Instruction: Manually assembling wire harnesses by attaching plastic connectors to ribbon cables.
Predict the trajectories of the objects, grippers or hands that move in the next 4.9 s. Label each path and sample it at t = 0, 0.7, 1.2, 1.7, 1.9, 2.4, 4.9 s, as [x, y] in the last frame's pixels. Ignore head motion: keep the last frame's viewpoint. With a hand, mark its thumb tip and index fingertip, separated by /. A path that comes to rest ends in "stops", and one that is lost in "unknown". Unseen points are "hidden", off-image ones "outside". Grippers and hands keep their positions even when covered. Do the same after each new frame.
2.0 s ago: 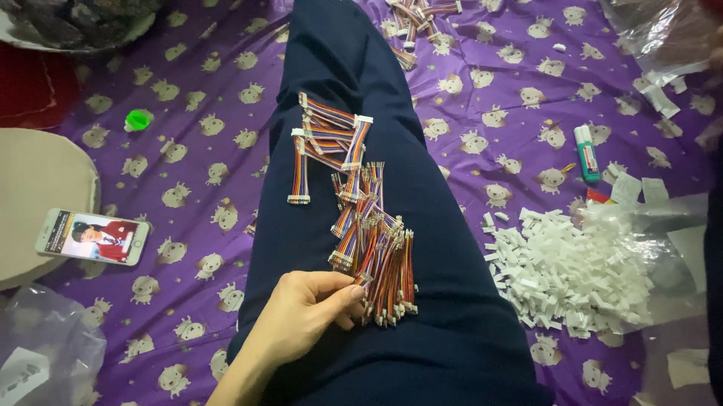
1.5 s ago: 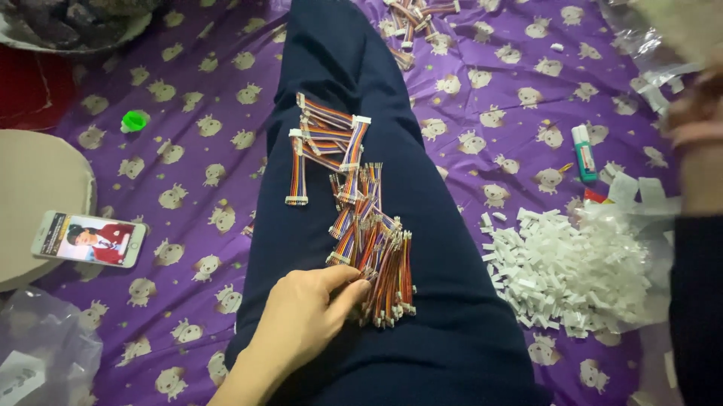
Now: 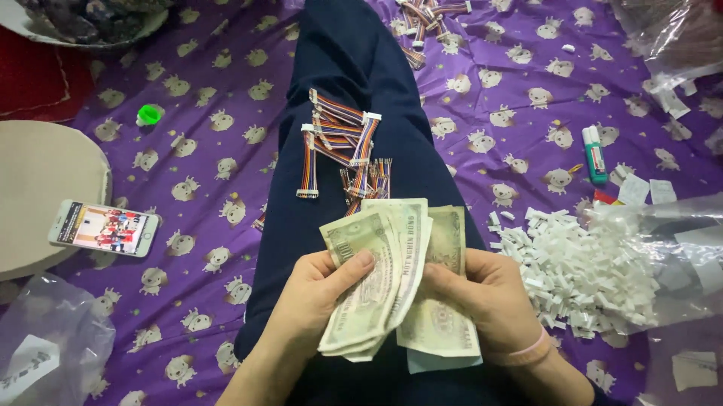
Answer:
stack of banknotes: [398, 282] [400, 281] [420, 280] [416, 284] [416, 289] [412, 287] hidden
left hand: [364, 259]/[379, 268] [383, 269]/[383, 242] [391, 289]/[400, 267] [398, 297]/[403, 271] [396, 298]/[407, 275] [383, 274]/[372, 219] unknown
right hand: [431, 276]/[418, 271] [443, 250]/[423, 282] [446, 250]/[429, 284] [441, 260]/[413, 270] [436, 270]/[412, 267] [431, 261]/[411, 259] unknown

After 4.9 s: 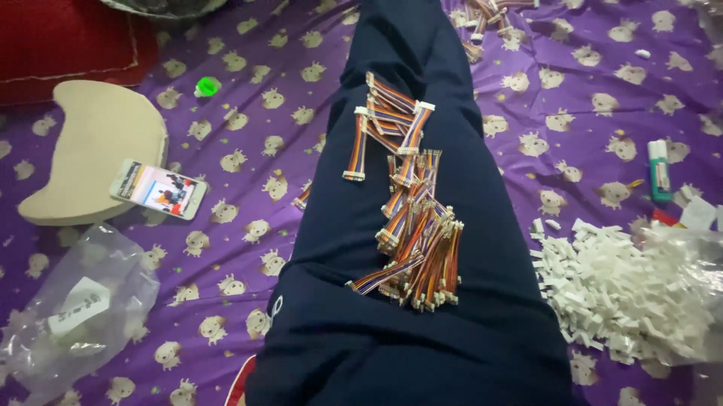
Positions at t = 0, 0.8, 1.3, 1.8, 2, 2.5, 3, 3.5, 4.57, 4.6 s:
multicolored ribbon cable: [385, 275] [385, 275] [388, 267] [407, 251] [398, 259] [395, 303] [404, 330] [414, 276] [411, 315] [414, 319]
white plastic connector: hidden hidden hidden hidden hidden hidden hidden [431, 284] [425, 299] [421, 299]

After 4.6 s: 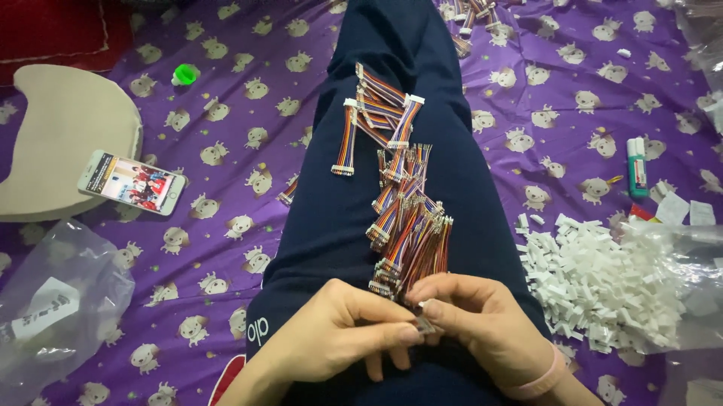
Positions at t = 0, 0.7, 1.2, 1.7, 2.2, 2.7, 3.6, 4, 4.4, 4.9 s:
multicolored ribbon cable: [416, 324] [416, 326] [410, 323] [408, 319] [405, 317] [403, 319] [404, 317] [401, 308] stops
left hand: [411, 333]/[427, 338] [417, 330]/[426, 341] [411, 326]/[411, 345] [409, 328]/[402, 347] [402, 324]/[392, 344] [399, 323]/[387, 344] [401, 323]/[393, 344] [399, 316]/[391, 342] [394, 308]/[394, 324] [399, 294]/[396, 320]
right hand: [428, 308]/[416, 302] [435, 327]/[429, 315] [439, 323]/[418, 305] [437, 321]/[419, 305] [431, 320]/[416, 302] [427, 324]/[415, 308] [430, 318]/[416, 303] [421, 310]/[411, 295] [425, 311]/[414, 297] [429, 305]/[417, 293]

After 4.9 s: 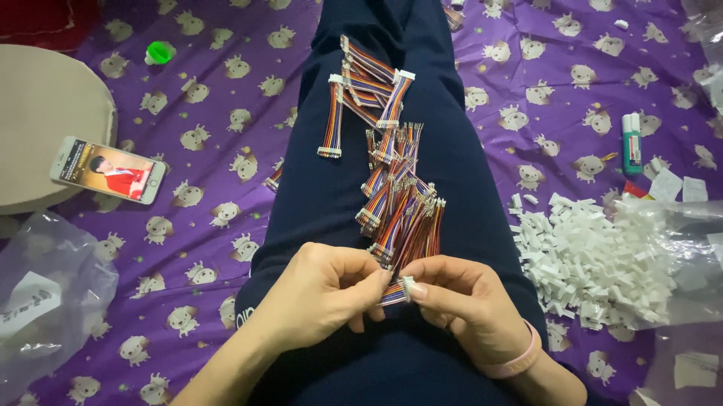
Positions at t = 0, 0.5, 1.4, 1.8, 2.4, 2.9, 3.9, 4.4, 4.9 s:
multicolored ribbon cable: [389, 294] [395, 286] [390, 285] [391, 279] [402, 273] [374, 111] stops
white plastic connector: [408, 288] [412, 280] [404, 283] [404, 279] [413, 268] [392, 83] stops
left hand: [387, 279]/[384, 306] [389, 300]/[380, 329] [388, 294]/[378, 312] [390, 290]/[373, 312] [394, 275]/[392, 286] [399, 240]/[378, 242] [393, 262]/[396, 275] [405, 260]/[411, 270] [419, 256]/[438, 260]
right hand: [418, 290]/[406, 278] [420, 288]/[407, 274] [410, 291]/[399, 277] [408, 288]/[397, 275] [419, 276]/[408, 261] [463, 246]/[449, 232] [419, 281]/[404, 275] [443, 271]/[416, 294] [423, 279]/[412, 306]

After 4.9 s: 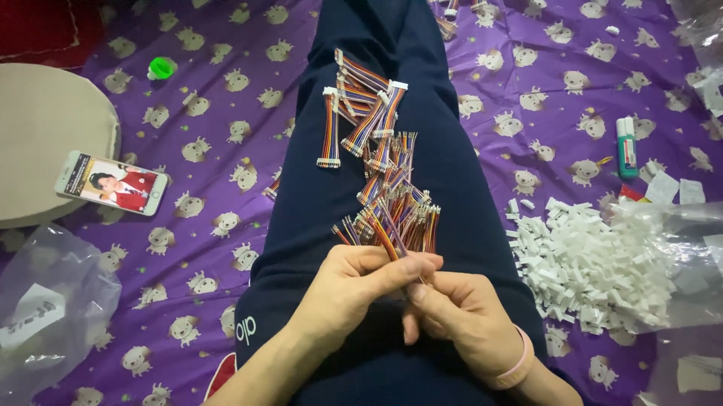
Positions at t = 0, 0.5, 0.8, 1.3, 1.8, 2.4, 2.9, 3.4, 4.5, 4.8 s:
multicolored ribbon cable: [395, 246] [395, 255] [393, 258] [396, 310] [394, 327] [418, 267] [408, 269] [404, 299] [410, 332] [398, 315]
left hand: [412, 266]/[432, 269] [382, 223]/[410, 224] [382, 225]/[409, 223] [419, 283]/[426, 306] [426, 294]/[440, 306] [422, 278]/[432, 277] [408, 269]/[421, 281] [396, 302]/[410, 313] [404, 335]/[416, 344] [390, 320]/[392, 335]
right hand: [419, 287]/[408, 314] [411, 293]/[398, 312] [405, 299]/[392, 317] [420, 274]/[410, 262] [431, 267]/[404, 269] [438, 243]/[421, 256] [442, 254]/[395, 252] [420, 282]/[407, 232] [416, 315]/[401, 313] [423, 310]/[406, 300]

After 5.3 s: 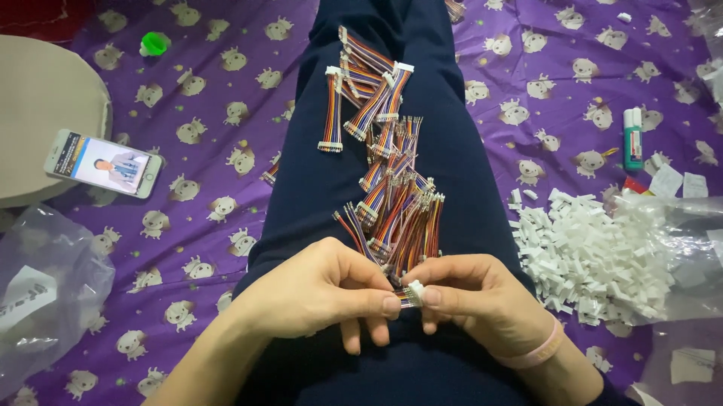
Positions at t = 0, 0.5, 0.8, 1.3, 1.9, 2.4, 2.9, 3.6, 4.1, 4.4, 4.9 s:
multicolored ribbon cable: [401, 300] [396, 295] [396, 297] [393, 299] [394, 300] [393, 299] [390, 292] [390, 282] stops
white plastic connector: [416, 291] [413, 289] [412, 292] [409, 294] [410, 292] [408, 293] [403, 288] [403, 280] stops
left hand: [396, 304]/[394, 321] [390, 303]/[394, 318] [392, 305]/[394, 318] [387, 309]/[387, 324] [387, 312]/[385, 325] [387, 310]/[385, 324] [379, 300]/[373, 322] [389, 288]/[376, 310] [383, 292]/[366, 322] [379, 299]/[384, 298] [386, 278]/[379, 299]
right hand: [427, 296]/[408, 283] [425, 289]/[407, 278] [425, 291]/[408, 277] [420, 298]/[405, 283] [421, 296]/[405, 283] [420, 293]/[406, 283] [411, 294]/[401, 278] [408, 290]/[401, 274] stops

